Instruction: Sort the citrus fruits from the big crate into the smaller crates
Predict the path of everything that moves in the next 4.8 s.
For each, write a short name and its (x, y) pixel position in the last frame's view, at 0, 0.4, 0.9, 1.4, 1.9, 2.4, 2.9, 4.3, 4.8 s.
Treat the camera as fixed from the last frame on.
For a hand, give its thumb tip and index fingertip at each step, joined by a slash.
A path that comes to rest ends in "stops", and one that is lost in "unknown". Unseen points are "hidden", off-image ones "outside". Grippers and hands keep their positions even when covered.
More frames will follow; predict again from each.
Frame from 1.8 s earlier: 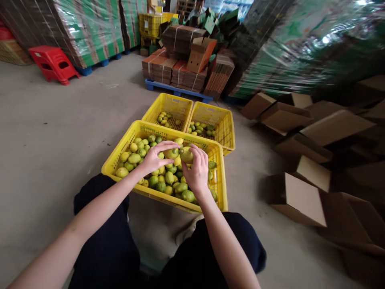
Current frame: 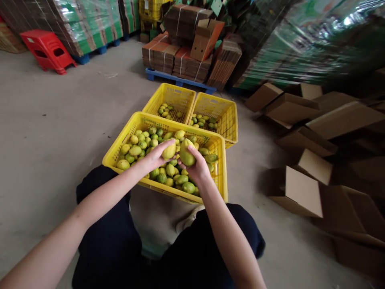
small yellow lemon: (169, 151) (167, 148) (168, 150) (169, 149) (164, 146) (164, 147) (176, 139) (169, 141) (166, 143)
large yellow-green lemon: (187, 153) (190, 153) (192, 155) (193, 155) (193, 156) (198, 155) (200, 144) (188, 148) (182, 148)
left hand: (175, 140)/(175, 143) (170, 132)/(175, 138) (173, 135)/(176, 142) (174, 136)/(176, 136) (160, 138)/(166, 139) (161, 139)/(168, 137) (173, 134)/(183, 130) (174, 152)/(169, 128) (170, 154)/(170, 132)
right hand: (187, 144)/(183, 147) (196, 142)/(191, 146) (197, 145)/(191, 146) (197, 145)/(190, 146) (193, 145)/(190, 147) (201, 145)/(196, 145) (206, 143)/(200, 136) (178, 158)/(194, 134) (178, 158)/(186, 139)

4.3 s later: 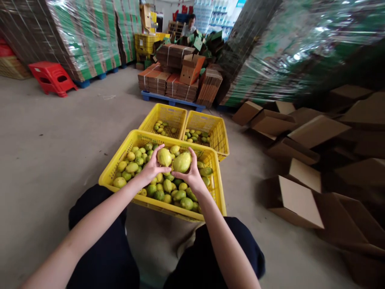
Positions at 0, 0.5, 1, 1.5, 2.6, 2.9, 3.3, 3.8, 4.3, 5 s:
small yellow lemon: (164, 157) (162, 159) (161, 161) (160, 159) (162, 170) (161, 175) (161, 175) (162, 158) stops
large yellow-green lemon: (182, 163) (177, 163) (181, 164) (188, 168) (186, 179) (185, 184) (185, 183) (182, 167) (184, 168) (187, 170)
left hand: (169, 167)/(164, 144) (166, 170)/(165, 149) (161, 152)/(165, 153) (160, 148)/(162, 149) (166, 158)/(168, 165) (168, 167)/(169, 173) (169, 167)/(169, 169) (158, 153)/(166, 152) (162, 150)/(166, 152) (162, 151)/(167, 156)
right hand: (173, 173)/(187, 150) (173, 173)/(179, 154) (184, 154)/(182, 156) (189, 156)/(189, 157) (187, 169)/(182, 171) (185, 175)/(179, 176) (186, 173)/(179, 175) (185, 160)/(181, 160) (186, 158)/(186, 159) (191, 156)/(187, 159)

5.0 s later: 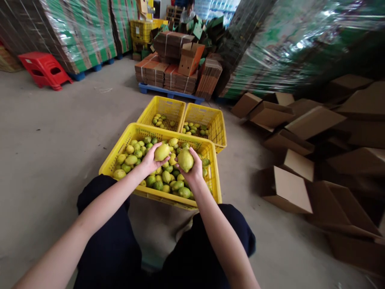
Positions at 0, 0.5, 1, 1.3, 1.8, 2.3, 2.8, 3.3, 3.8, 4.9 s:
small yellow lemon: (162, 153) (165, 159) (170, 135) hidden hidden hidden hidden hidden hidden hidden
large yellow-green lemon: (185, 161) (189, 161) (197, 162) (192, 164) (174, 226) (202, 124) hidden hidden hidden hidden
left hand: (161, 143)/(166, 147) (173, 154)/(177, 157) (154, 137)/(159, 138) (160, 156)/(161, 156) (155, 180)/(154, 177) (149, 176)/(154, 174) (149, 167)/(153, 160) (156, 165)/(160, 155) (164, 153)/(161, 147) (160, 152)/(158, 141)
right hand: (188, 147)/(185, 150) (193, 150)/(189, 150) (200, 151)/(199, 152) (195, 152)/(192, 155) (163, 179)/(166, 180) (197, 150)/(195, 148) (202, 150)/(202, 147) (205, 149)/(206, 147) (192, 154)/(190, 156) (172, 160)/(180, 150)

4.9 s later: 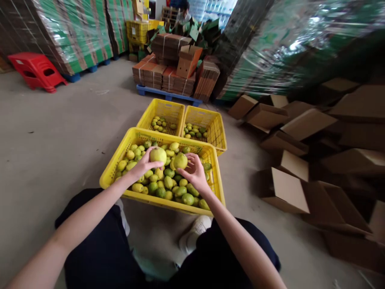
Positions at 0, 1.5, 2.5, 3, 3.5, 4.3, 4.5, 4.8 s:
large round green lemon: (158, 157) (172, 166) (182, 171) (188, 175) (191, 165) (193, 170) (193, 170) (186, 173)
oval yellow lemon: (180, 161) (190, 168) (173, 171) (173, 172) (170, 162) (177, 166) (177, 167) (173, 169)
left hand: (164, 162)/(160, 149) (168, 153)/(173, 170) (179, 170)/(183, 162) (177, 183)/(177, 166) (176, 169)/(174, 156) (173, 169)/(183, 169) (173, 170)/(182, 170) (176, 165)/(175, 163)
right hand: (176, 170)/(183, 158) (196, 164)/(192, 167) (179, 172)/(173, 166) (192, 181)/(176, 166) (186, 167)/(190, 153) (182, 173)/(195, 159) (181, 174)/(193, 161) (185, 162)/(184, 164)

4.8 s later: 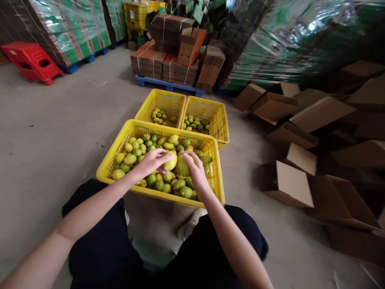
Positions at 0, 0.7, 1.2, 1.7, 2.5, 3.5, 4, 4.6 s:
large round green lemon: (183, 165) (190, 158) (189, 161) (186, 160) (192, 162) (186, 162) (186, 159) (193, 154)
oval yellow lemon: (170, 161) (165, 156) (157, 154) (155, 155) (157, 155) (164, 156) (168, 153) (178, 149)
left hand: (173, 157)/(172, 155) (169, 146)/(171, 148) (160, 143)/(164, 143) (154, 141)/(161, 144) (161, 145)/(160, 146) (166, 149)/(164, 150) (177, 163)/(171, 146) (181, 162)/(177, 147)
right hand: (182, 154)/(181, 156) (195, 144)/(188, 149) (192, 148)/(190, 152) (188, 148)/(185, 152) (195, 148)/(189, 150) (184, 156)/(185, 155) (179, 167)/(183, 151) (182, 161)/(196, 145)

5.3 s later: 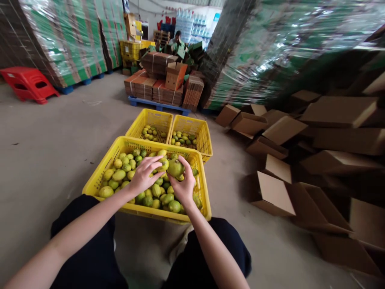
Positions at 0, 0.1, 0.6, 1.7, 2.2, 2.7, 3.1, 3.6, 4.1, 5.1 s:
large round green lemon: (175, 168) (174, 167) (172, 162) (168, 174) (169, 167) (168, 173) (168, 172) (169, 169) (170, 170) (173, 163)
oval yellow lemon: (162, 165) (160, 165) (158, 161) (156, 166) (156, 164) (156, 171) (156, 167) (156, 166) (157, 169) (157, 163)
left hand: (163, 176)/(160, 165) (162, 176)/(158, 165) (157, 163)/(157, 155) (163, 162)/(160, 162) (156, 158)/(154, 160) (162, 167)/(161, 166) (156, 163)/(157, 163) (162, 176)/(160, 162) (163, 177)/(162, 163) (158, 166)/(153, 157)
right hand: (169, 172)/(177, 158) (169, 172)/(177, 158) (166, 171)/(176, 158) (168, 165)/(167, 166) (174, 161)/(173, 162) (166, 166)/(173, 168) (169, 163)/(173, 167) (162, 176)/(169, 162) (168, 175)/(170, 163) (166, 169)/(178, 155)

